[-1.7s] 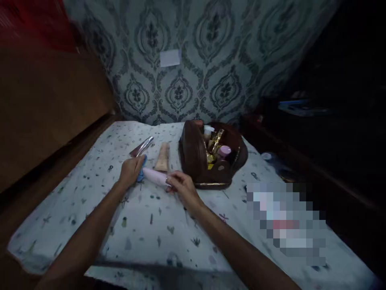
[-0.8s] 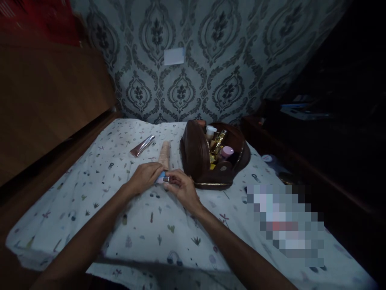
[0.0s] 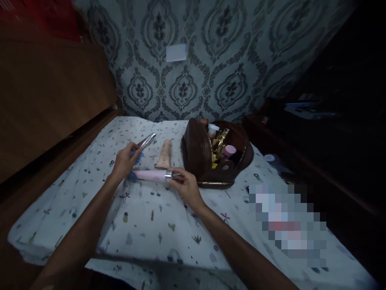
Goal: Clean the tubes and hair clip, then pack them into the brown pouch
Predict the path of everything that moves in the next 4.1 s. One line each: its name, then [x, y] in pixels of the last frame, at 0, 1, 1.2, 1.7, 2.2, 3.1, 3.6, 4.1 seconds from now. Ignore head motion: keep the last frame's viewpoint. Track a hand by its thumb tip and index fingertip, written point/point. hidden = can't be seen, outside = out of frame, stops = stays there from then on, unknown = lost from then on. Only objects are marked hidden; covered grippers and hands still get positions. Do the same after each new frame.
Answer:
pink tube with silver cap: [152, 175] [167, 180] [168, 179] [171, 188] [170, 186] [159, 178] [167, 180] [202, 170]
blue cloth: [134, 164] [145, 192] [145, 192] [143, 183] [144, 183] hidden hidden [199, 170]
left hand: [141, 149]/[140, 151] [168, 185]/[172, 179] [168, 180]/[168, 181] [159, 165]/[164, 164] [160, 163]/[162, 165] unknown
right hand: [165, 180]/[166, 172] [169, 173]/[169, 168] [166, 175]/[164, 173] [164, 180]/[162, 183] [161, 182]/[162, 180] [163, 194]/[153, 184] [173, 184]/[157, 186] [203, 197]/[200, 184]

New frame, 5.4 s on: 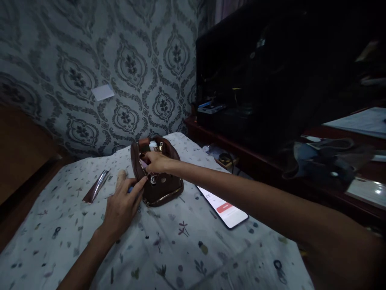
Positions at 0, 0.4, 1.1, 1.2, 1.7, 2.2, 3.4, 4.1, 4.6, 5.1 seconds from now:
blue cloth: [131, 188] [126, 191] [82, 213] [82, 216] [82, 224] hidden [83, 243] [94, 238] [101, 217] [122, 199]
metallic rose-brown tube: [96, 186] [96, 186] [96, 186] [98, 182] [91, 183] [124, 228] [127, 231] [118, 236] [124, 221] hidden
left hand: [140, 190]/[145, 178] [135, 192]/[141, 179] [90, 189]/[87, 184] [97, 191]/[93, 187] [92, 195]/[94, 195] unknown

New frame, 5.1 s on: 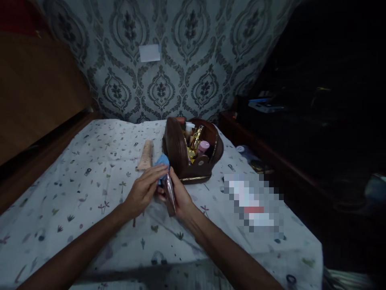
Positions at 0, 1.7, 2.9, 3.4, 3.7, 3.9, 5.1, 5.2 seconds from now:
blue cloth: [162, 165] [133, 179] [137, 180] [142, 181] [143, 186] [144, 187] [149, 192] [149, 192]
metallic rose-brown tube: hidden [163, 173] [184, 169] [223, 133] [198, 143] [198, 145] [194, 131] [199, 118]
left hand: [158, 181]/[170, 170] [146, 166]/[140, 167] [148, 159]/[141, 168] [153, 165]/[148, 170] [155, 169]/[149, 174] [156, 171]/[152, 177] [165, 182]/[154, 186] [164, 183]/[154, 186]

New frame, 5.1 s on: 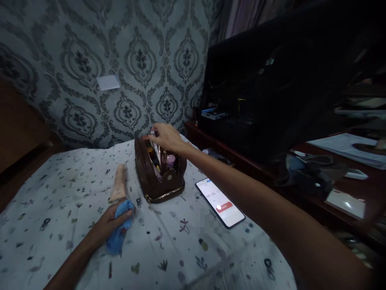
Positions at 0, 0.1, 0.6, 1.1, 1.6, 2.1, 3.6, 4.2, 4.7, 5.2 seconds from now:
blue cloth: [121, 226] [121, 225] [142, 146] [143, 147] [150, 145] [140, 146] [108, 198] stops
metallic rose-brown tube: [157, 149] [158, 137] [170, 153] [170, 158] [159, 161] [158, 158] hidden hidden hidden [161, 162]
left hand: [136, 209]/[128, 215] [136, 210]/[129, 216] [153, 143]/[148, 143] [153, 152]/[154, 144] [147, 152]/[153, 140] [148, 148]/[152, 143] [113, 188]/[111, 189] [114, 187]/[113, 188] stops
right hand: [151, 136]/[151, 132] [155, 125]/[155, 121] [168, 157]/[167, 153] [170, 161]/[169, 156] [158, 168]/[157, 163] [160, 167]/[159, 167] [152, 162]/[149, 157] [153, 163]/[149, 158] [151, 149]/[144, 149] [150, 152]/[144, 151]

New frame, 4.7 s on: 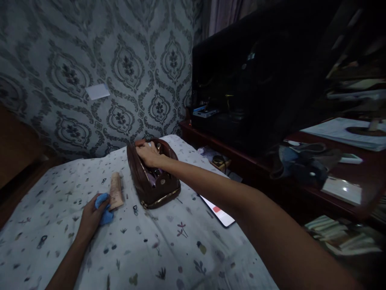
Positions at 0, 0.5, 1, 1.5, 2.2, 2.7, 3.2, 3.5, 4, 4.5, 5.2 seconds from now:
blue cloth: [104, 209] [104, 209] [105, 209] [105, 209] [104, 210] [113, 199] [98, 231] [99, 219] [83, 229] [84, 232] [81, 236]
beige tube: [115, 191] [115, 191] [115, 191] [115, 191] [115, 191] [115, 182] [120, 216] [121, 223] [109, 237] [117, 224] [113, 220]
left hand: [110, 198]/[109, 198] [111, 198]/[109, 198] [111, 198]/[109, 198] [111, 199]/[109, 199] [110, 199]/[109, 200] [121, 191]/[110, 184] [109, 204]/[110, 206] [104, 199]/[108, 205] [91, 206]/[98, 198] [92, 205]/[103, 201] [89, 214]/[101, 195]
right hand: [143, 155]/[137, 155] [142, 157]/[137, 157] [138, 151]/[137, 154] [140, 166]/[137, 163] [145, 157]/[144, 160] [116, 216]/[107, 212] [113, 212]/[119, 207] [113, 221]/[112, 216] [111, 256]/[106, 224] [109, 223]/[111, 225] [106, 225]/[116, 217]

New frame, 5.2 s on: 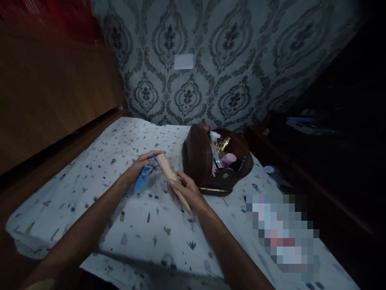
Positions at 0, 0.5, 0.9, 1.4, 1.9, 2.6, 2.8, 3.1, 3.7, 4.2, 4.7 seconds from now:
blue cloth: [145, 175] [144, 177] [144, 177] [145, 179] [145, 177] [145, 177] [149, 171] [153, 177] [152, 182] [153, 183] [166, 165]
beige tube: [172, 179] [171, 181] [170, 180] [173, 190] [173, 183] [171, 190] [170, 187] [172, 192] [173, 195] [173, 202] [173, 191]
left hand: [156, 163]/[164, 154] [158, 157]/[158, 162] [159, 159]/[157, 163] [159, 159]/[161, 161] [157, 158]/[161, 158] [158, 155]/[159, 158] [151, 146]/[155, 150] [162, 156]/[160, 163] [165, 158]/[163, 168] [159, 153]/[169, 166] [173, 166]/[171, 156]
right hand: [168, 179]/[169, 177] [165, 184]/[166, 181] [165, 185]/[167, 179] [171, 177]/[165, 176] [171, 181]/[165, 184] [169, 181]/[163, 184] [165, 182]/[163, 183] [168, 180]/[165, 187] [167, 179]/[162, 183] [168, 182]/[161, 185] [174, 175]/[172, 171]

